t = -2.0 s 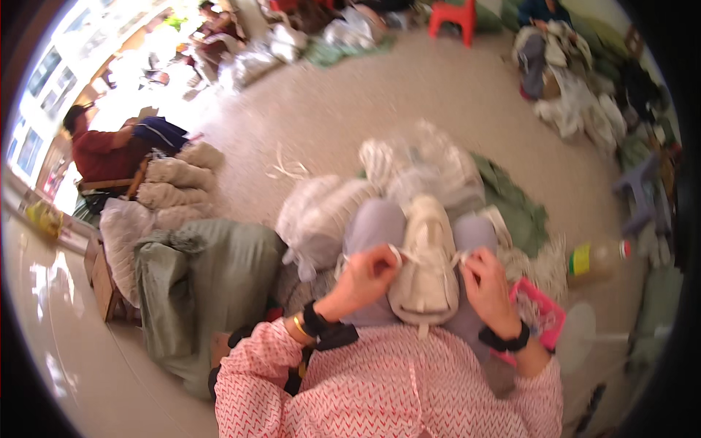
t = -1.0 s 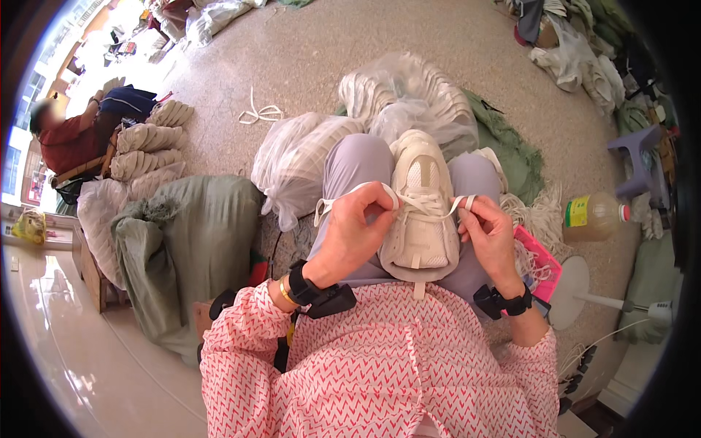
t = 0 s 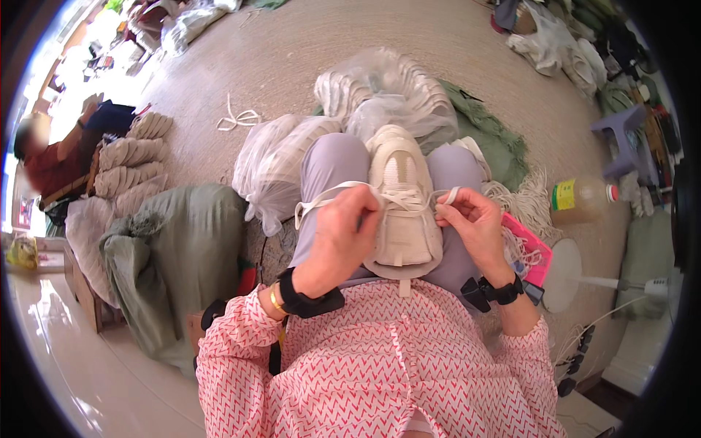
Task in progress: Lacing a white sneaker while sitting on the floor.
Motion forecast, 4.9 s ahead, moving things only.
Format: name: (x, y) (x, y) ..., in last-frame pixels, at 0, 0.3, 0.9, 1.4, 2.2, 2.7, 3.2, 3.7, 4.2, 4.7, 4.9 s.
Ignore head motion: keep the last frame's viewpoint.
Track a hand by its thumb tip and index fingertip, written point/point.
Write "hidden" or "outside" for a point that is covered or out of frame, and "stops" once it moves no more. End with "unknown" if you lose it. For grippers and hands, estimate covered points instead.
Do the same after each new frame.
left hand: (373, 210)/(370, 208) (366, 210)/(362, 208) (369, 214)/(363, 212) (369, 212)/(363, 211) (379, 210)/(372, 209) (378, 207)/(369, 205) (381, 206)/(375, 203) (391, 225)/(381, 209) (384, 231)/(383, 214) (383, 220)/(381, 208) (384, 220)/(380, 209)
right hand: (442, 205)/(439, 203) (438, 210)/(438, 205) (436, 213)/(438, 209) (432, 210)/(435, 205) (430, 212)/(436, 209) (432, 210)/(438, 208) (434, 219)/(433, 205) (433, 226)/(429, 216) (431, 221)/(427, 210) (400, 223)/(400, 216) (396, 221)/(396, 214)

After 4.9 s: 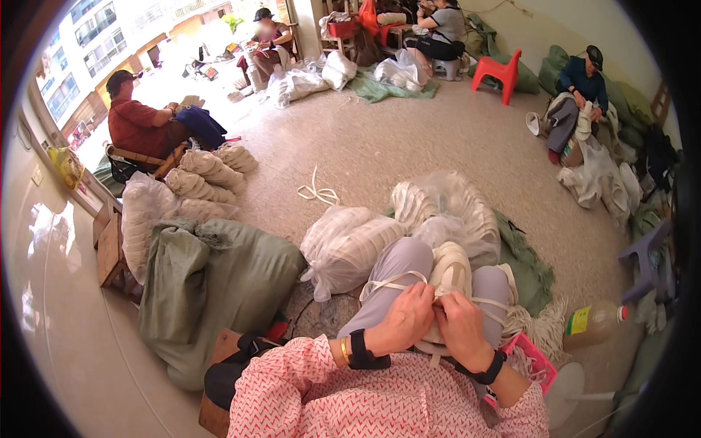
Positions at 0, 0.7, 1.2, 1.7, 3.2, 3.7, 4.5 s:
white shoelace: (447, 291) (464, 298) (447, 301) stops
left hand: (430, 306)/(430, 298) (457, 309)/(460, 302) (391, 301)/(381, 307) (413, 310)/(411, 298) (429, 305)/(426, 297) (426, 315)/(420, 311) (349, 311)/(340, 306)
right hand: (438, 309)/(440, 304) (487, 294)/(484, 299) (520, 332)/(519, 337) (503, 327)/(500, 321) (509, 349)/(511, 353) (467, 306)/(468, 297) (457, 321)/(463, 305)

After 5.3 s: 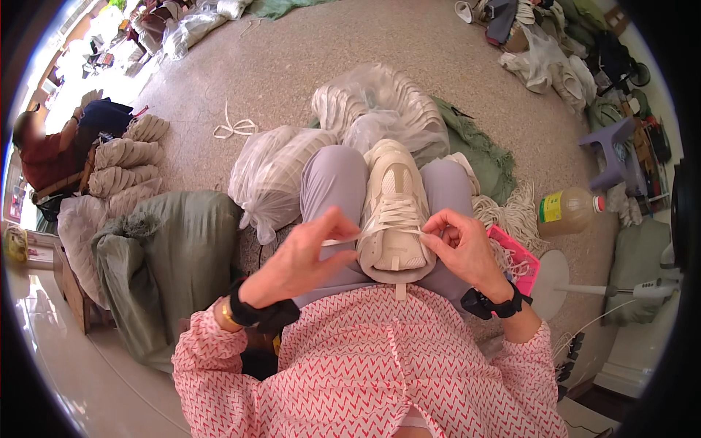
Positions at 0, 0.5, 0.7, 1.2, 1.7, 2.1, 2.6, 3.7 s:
left hand: (352, 251)/(348, 234) (364, 257)/(354, 259) (360, 251)/(350, 255) (343, 183)/(336, 181) (352, 169)/(348, 162) (378, 220)/(382, 207) (386, 232)/(382, 222) (317, 177)/(305, 181)
right hand: (423, 238)/(428, 232) (422, 226)/(423, 218) (425, 234)/(428, 228) (422, 237)/(427, 234) (425, 232)/(428, 228) (428, 248)/(429, 242) (467, 255)/(466, 250) (493, 267)/(491, 263)

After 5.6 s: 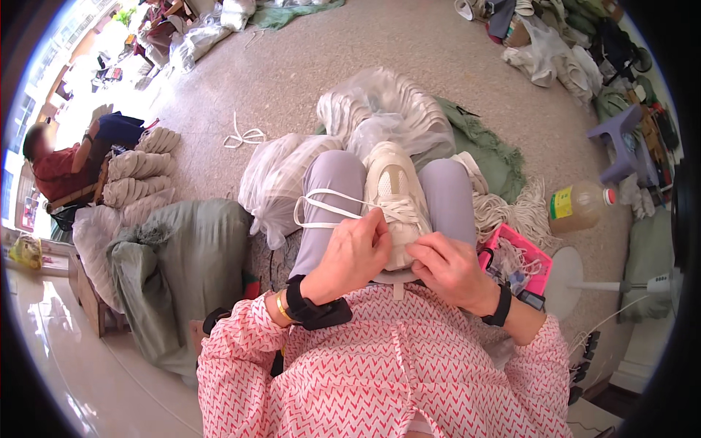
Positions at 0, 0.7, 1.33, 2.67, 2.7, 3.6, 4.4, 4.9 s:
left hand: (384, 231)/(378, 233) (386, 231)/(383, 231) (390, 229)/(387, 229) (392, 221)/(389, 221) (392, 222)/(388, 221) (360, 229)/(362, 221) (313, 182)/(312, 178) (361, 216)/(363, 209)
right hand: (418, 263)/(412, 249) (422, 260)/(416, 248) (424, 257)/(417, 241) (419, 229)/(416, 217) (418, 228)/(416, 216) (427, 223)/(427, 216) (530, 187)/(522, 193) (589, 196)/(582, 189)

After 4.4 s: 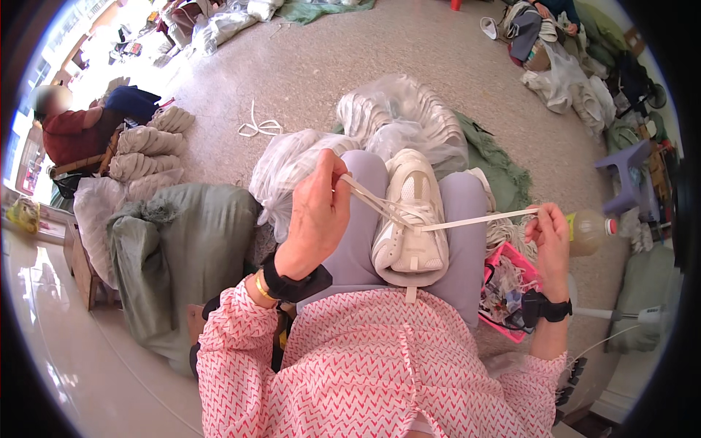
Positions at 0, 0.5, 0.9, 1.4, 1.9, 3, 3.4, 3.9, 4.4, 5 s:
white shoelace: (412, 220) (414, 221) (415, 224) (418, 224) (411, 225) (429, 228) (418, 225) (416, 221) stops
left hand: (339, 178)/(339, 174) (381, 217)/(385, 211) (389, 215)/(397, 203) (377, 238)/(385, 230) (389, 235)/(385, 234) (411, 236)/(406, 236) (413, 243)/(408, 235) (402, 249)/(393, 230) (395, 245)/(394, 232) (400, 238)/(401, 231)
right hand: (540, 207)/(532, 213) (593, 223)/(587, 216) (595, 247)/(593, 240) (482, 228)/(477, 222) (414, 218)/(406, 219) (527, 202)/(522, 215) (424, 243)/(421, 235) (436, 237)/(441, 235) (435, 234)/(439, 235) (431, 238)/(436, 234)

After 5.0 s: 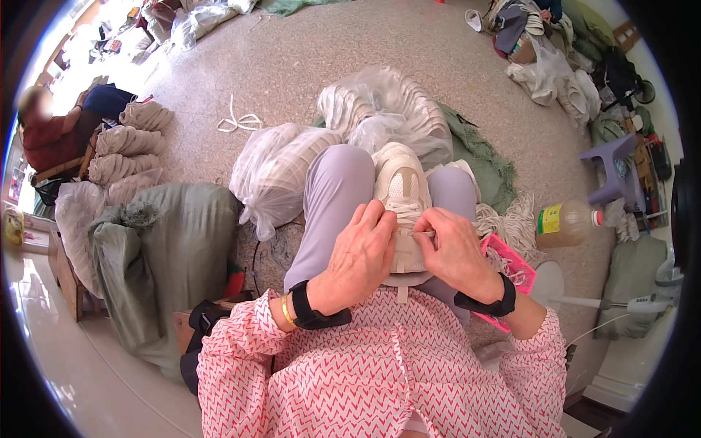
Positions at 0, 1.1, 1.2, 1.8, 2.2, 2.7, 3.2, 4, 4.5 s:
left hand: (389, 236)/(390, 229) (369, 229)/(380, 209) (360, 221)/(369, 200) (377, 222)/(365, 215) (308, 205)/(297, 210) (185, 216)/(177, 218) (344, 234)/(344, 219) (324, 233)/(320, 226) (239, 219)/(234, 214)
right hand: (420, 235)/(425, 231) (423, 231)/(426, 223) (424, 232)/(427, 225) (430, 238)/(434, 231) (455, 231)/(457, 229) (430, 237)/(428, 219) (442, 240)/(440, 229) (474, 232)/(476, 227) (518, 237)/(517, 233)

